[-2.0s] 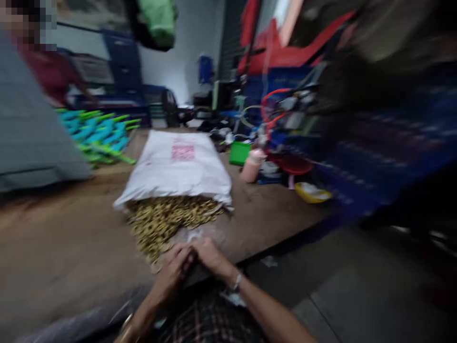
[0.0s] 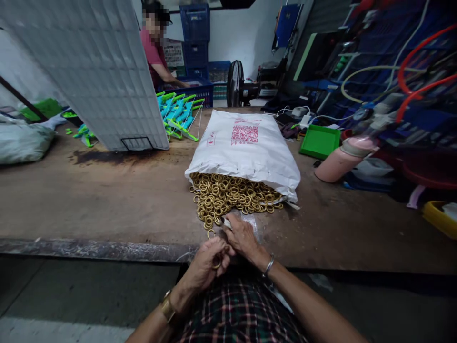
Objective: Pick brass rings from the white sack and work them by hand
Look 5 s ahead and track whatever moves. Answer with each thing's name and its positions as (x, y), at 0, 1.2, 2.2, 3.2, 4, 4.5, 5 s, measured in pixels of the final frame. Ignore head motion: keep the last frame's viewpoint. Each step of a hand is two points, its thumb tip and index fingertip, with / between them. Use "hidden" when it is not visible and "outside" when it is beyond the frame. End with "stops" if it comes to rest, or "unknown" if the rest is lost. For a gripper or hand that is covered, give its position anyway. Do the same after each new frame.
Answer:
small white-handled trimming knife: (226, 222) (243, 225) (237, 236) (226, 222) (240, 223) (241, 225) (241, 227)
handful of brass rings: (217, 261) (227, 230) (226, 231) (207, 251) (226, 234) (223, 236) (223, 238)
left hand: (225, 239)/(230, 250) (232, 229)/(232, 238) (231, 232)/(231, 242) (213, 234)/(215, 235) (227, 233)/(227, 239) (228, 235)/(229, 240) (224, 232)/(224, 239)
right hand: (225, 226)/(223, 223) (234, 225)/(236, 236) (241, 242)/(235, 244) (226, 227)/(224, 222) (230, 225)/(232, 234) unknown

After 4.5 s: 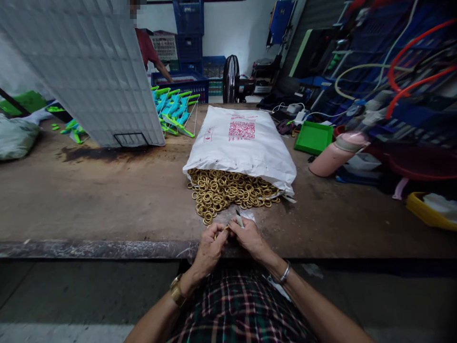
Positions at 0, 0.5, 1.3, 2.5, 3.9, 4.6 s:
small white-handled trimming knife: (241, 219) (241, 221) (232, 223) (235, 219) (229, 232) (227, 224)
handful of brass rings: (224, 231) (224, 232) (216, 234) (214, 235) (221, 234) (224, 237)
left hand: (229, 229)/(229, 234) (225, 226)/(225, 234) (215, 226)/(214, 235) (216, 227)/(216, 223) (222, 227)/(222, 236) (224, 232)/(228, 244)

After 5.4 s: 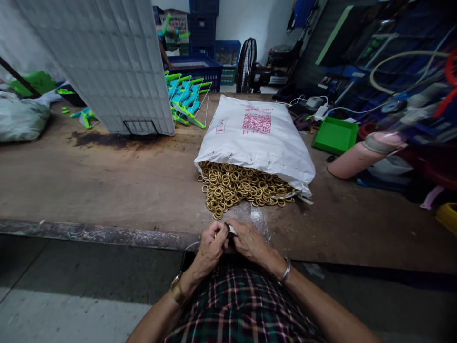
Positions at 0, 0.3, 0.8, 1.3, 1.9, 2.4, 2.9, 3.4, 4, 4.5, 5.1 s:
small white-handled trimming knife: (231, 230) (233, 220) (223, 211) (239, 213) (246, 220) (251, 214) (252, 209) (249, 207) (241, 217) (234, 214) (232, 213)
handful of brass rings: (225, 231) (228, 242) (208, 246) (224, 218) (231, 217) (237, 217) (241, 215) (238, 215) (236, 216) (228, 223) (212, 233)
left hand: (228, 226)/(225, 237) (233, 237)/(235, 247) (213, 225)/(217, 226) (222, 212)/(222, 215) (231, 210)/(228, 216) (239, 211)/(239, 216) (241, 212)/(243, 219) (241, 213)/(238, 219) (239, 212)/(237, 218) (231, 218)/(228, 226) (218, 217)/(219, 217)
right hand: (236, 235)/(226, 232) (238, 226)/(232, 223) (224, 213)/(224, 212) (236, 212)/(233, 213) (242, 217)/(234, 212) (242, 211)/(238, 210) (242, 207)/(242, 218) (240, 208)/(236, 213) (244, 222)/(238, 223) (242, 219)/(235, 215) (234, 218)/(231, 213)

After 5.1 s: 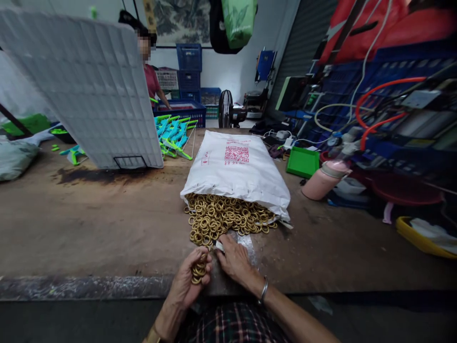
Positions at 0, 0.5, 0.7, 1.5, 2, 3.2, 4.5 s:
small white-handled trimming knife: (219, 246) (222, 242) (215, 243) (229, 246) (228, 246) (219, 262) hidden
handful of brass rings: (198, 272) (190, 275) (192, 277) (215, 259) (215, 259) (211, 268) hidden
left hand: (203, 252)/(205, 252) (195, 252)/(194, 257) (197, 253)/(196, 256) (214, 257)/(215, 263) (219, 256)/(218, 262) (215, 268)/(213, 278) (235, 286)/(230, 293)
right hand: (221, 251)/(218, 245) (221, 246)/(219, 244) (216, 246)/(215, 244) (219, 246)/(222, 258) (219, 250)/(221, 257) (229, 264)/(221, 259) (263, 327)/(261, 330)

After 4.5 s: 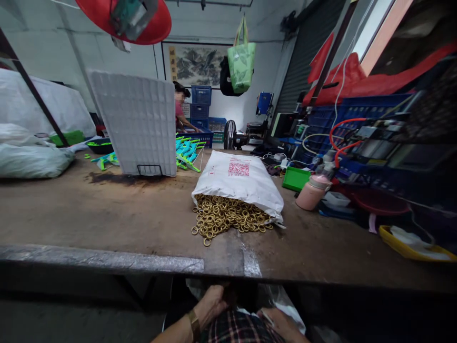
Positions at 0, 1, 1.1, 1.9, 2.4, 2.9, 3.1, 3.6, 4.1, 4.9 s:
small white-handled trimming knife: hidden (215, 229) (219, 231) (232, 235) (241, 238) (248, 236) (252, 235) (249, 231) (245, 224) (241, 225)
left hand: (235, 279)/(230, 284) (198, 232)/(194, 222) (202, 226)/(199, 217) (215, 226)/(213, 218) (205, 218)/(202, 212) (209, 219)/(207, 214) (207, 218)/(206, 214) (234, 222)/(234, 215) (231, 220)/(231, 227) (230, 225)/(232, 228)
right hand: (261, 320)/(259, 325) (219, 230)/(209, 220) (223, 231)/(214, 223) unknown

